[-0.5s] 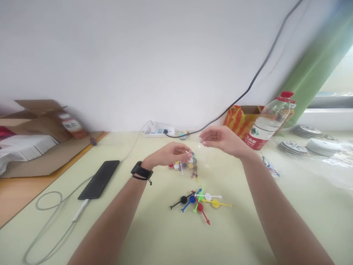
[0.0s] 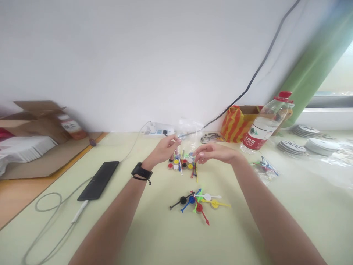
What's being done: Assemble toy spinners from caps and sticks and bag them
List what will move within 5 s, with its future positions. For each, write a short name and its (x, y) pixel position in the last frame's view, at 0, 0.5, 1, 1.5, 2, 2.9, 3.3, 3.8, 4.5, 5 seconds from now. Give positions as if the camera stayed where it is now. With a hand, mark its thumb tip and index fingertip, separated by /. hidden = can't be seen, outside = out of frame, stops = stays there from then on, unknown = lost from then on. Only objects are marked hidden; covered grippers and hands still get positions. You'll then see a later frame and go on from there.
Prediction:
clear plastic zip bag: (189, 137) (189, 141) (185, 147) (180, 165) (187, 154) (182, 159) (184, 165) (185, 165) (187, 167) (181, 154)
left hand: (183, 142)/(180, 146) (182, 145)/(177, 148) (184, 147)/(181, 148) (187, 157)/(185, 158) (189, 155)/(189, 156) (184, 149)/(192, 147) (184, 164)/(195, 158) (187, 166)/(200, 169) (192, 180)/(205, 166) (175, 155)/(181, 151)
right hand: (199, 157)/(194, 157) (193, 152)/(195, 157) (191, 155)/(191, 152) (198, 147)/(196, 136) (197, 152)/(194, 152) (204, 189)/(178, 162) (214, 196)/(181, 163) (213, 200)/(181, 168) (215, 200)/(182, 174) (200, 149)/(201, 145)

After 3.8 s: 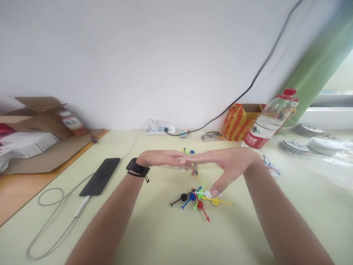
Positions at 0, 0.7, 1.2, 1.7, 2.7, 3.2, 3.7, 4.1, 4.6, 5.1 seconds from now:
clear plastic zip bag: (186, 163) (188, 164) (181, 151) (179, 152) (186, 153) (187, 154) (186, 156) stops
black arrow spinner: (184, 197) (184, 197) (184, 197) (184, 197) (209, 129) (194, 146) (179, 159) stops
left hand: (188, 164)/(201, 166) (193, 177)/(206, 163) (175, 153)/(182, 148) (173, 149)/(181, 145) (181, 155)/(190, 150) (185, 154)/(194, 150) stops
right hand: (214, 197)/(181, 165) (216, 198)/(183, 171) (201, 146)/(202, 143) (178, 205)/(174, 197) (213, 121)/(215, 122) (199, 138)/(200, 138) (210, 158)/(210, 160) (194, 196)/(195, 193) (196, 197)/(196, 192) (204, 198)/(201, 190)

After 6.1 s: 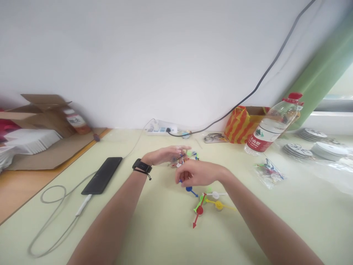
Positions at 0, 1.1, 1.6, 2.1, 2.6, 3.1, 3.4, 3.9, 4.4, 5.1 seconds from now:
clear plastic zip bag: (184, 155) (190, 155) (190, 154) (188, 155) (189, 153) (187, 155) (181, 158) (183, 168) (189, 168) (190, 169)
blue arrow spinner: (189, 188) (198, 145) (192, 152) (189, 154) (189, 155) (182, 162) (175, 158) (181, 166) (184, 169) (185, 171)
red arrow spinner: (199, 210) (199, 210) (199, 210) (199, 210) (199, 210) (199, 210) (199, 210) (198, 201) (208, 130) (205, 145)
green arrow spinner: (202, 198) (202, 198) (202, 198) (202, 198) (202, 198) (202, 198) (202, 198) (206, 202) (206, 136) (195, 175)
left hand: (182, 152)/(192, 150) (189, 154)/(201, 151) (191, 157)/(201, 149) (191, 159)/(202, 151) (188, 140)/(202, 147) (185, 155)/(188, 157) (184, 159)/(183, 159) (192, 171)/(189, 164) (196, 177)/(192, 169) (195, 178)/(193, 171)
right hand: (183, 187)/(179, 187) (208, 141)/(205, 140) (198, 145)/(199, 146) (195, 146)/(197, 145) (210, 143)/(206, 145) (213, 154)/(210, 157) (206, 211)/(201, 206) (200, 203)/(200, 205) (211, 133)/(211, 131) (204, 149)/(208, 153)

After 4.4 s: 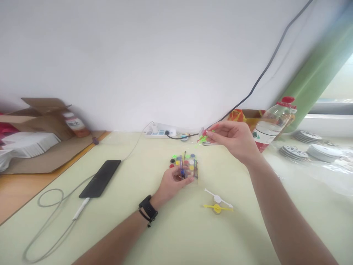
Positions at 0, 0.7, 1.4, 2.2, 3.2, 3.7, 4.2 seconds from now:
blue arrow spinner: (183, 172) (184, 173) (189, 175) (183, 170) (191, 176) stops
red arrow spinner: (205, 133) (202, 147) (198, 175) (191, 170) (196, 179) stops
green arrow spinner: (204, 139) (194, 177) (197, 181) (191, 175) (198, 184) stops
white arrow spinner: (217, 199) (217, 199) (217, 199) (217, 198) (205, 157) (196, 167) (196, 168)
left hand: (194, 179)/(191, 172) (194, 180)/(191, 173) (195, 183)/(192, 171) (193, 178)/(188, 166) (198, 185)/(201, 177) stops
right hand: (208, 136)/(208, 134) (202, 152)/(206, 156) (202, 152)/(205, 157) (212, 199)/(212, 192) (206, 148)/(205, 150) (205, 162)/(201, 161) (206, 160)/(202, 166)

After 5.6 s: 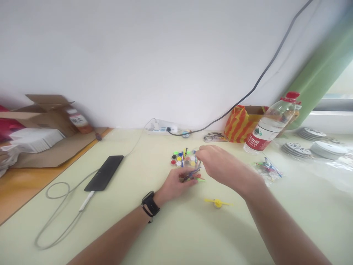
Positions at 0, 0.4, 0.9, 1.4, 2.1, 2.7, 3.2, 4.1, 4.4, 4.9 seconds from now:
blue arrow spinner: (190, 174) (190, 175) (191, 174) (196, 171) (186, 175) (188, 177) hidden hidden hidden (187, 185)
green arrow spinner: (200, 180) (200, 180) (200, 179) (202, 177) (191, 180) (190, 180) (194, 182) hidden hidden (198, 187)
white arrow spinner: (197, 166) (200, 167) (202, 169) (205, 171) (196, 173) (200, 176) (201, 177) (202, 180) stops
yellow arrow spinner: (218, 203) (218, 203) (218, 203) (218, 203) (218, 203) (220, 211) (206, 156) (191, 172) (194, 175) (193, 175)
left hand: (200, 182)/(201, 173) (199, 181)/(201, 174) (199, 180)/(201, 173) (200, 182)/(200, 183) (201, 184)/(202, 179) (202, 186)/(201, 180) (203, 188)/(200, 182) (200, 183)/(200, 179) (201, 182)/(204, 178) (194, 169)/(193, 170)
right hand: (214, 162)/(207, 169) (213, 168)/(205, 177) (202, 167)/(201, 172) (211, 156)/(208, 167) (204, 152)/(198, 152) (233, 204)/(233, 216) (220, 152)/(217, 150) (197, 146)/(202, 154) (216, 150)/(208, 149) (201, 168)/(200, 165)

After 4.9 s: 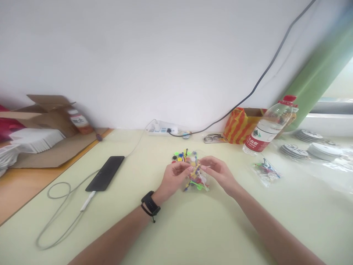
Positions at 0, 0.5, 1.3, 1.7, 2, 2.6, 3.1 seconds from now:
clear plastic zip bag: (196, 177) (197, 187) (193, 187) (193, 184) (192, 185) (192, 183) (194, 188)
blue arrow spinner: (188, 185) (188, 193) (184, 194) (184, 192) (183, 193) (184, 192) (186, 196)
red arrow spinner: (199, 182) (199, 191) (194, 193) (195, 188) (194, 191) (194, 189) (196, 192)
green arrow spinner: (199, 187) (199, 198) (192, 199) (195, 195) (193, 197) (194, 196) (196, 200)
white arrow spinner: (203, 180) (205, 191) (198, 193) (200, 188) (198, 190) (199, 188) (202, 192)
yellow arrow spinner: (194, 175) (196, 184) (190, 184) (192, 182) (190, 184) (191, 183) (192, 186)
left hand: (194, 169)/(194, 170) (193, 170)/(193, 173) (193, 168)/(188, 169) (187, 167)/(182, 168) (186, 166)/(186, 163) (188, 165)/(186, 161) (192, 170)/(191, 169)

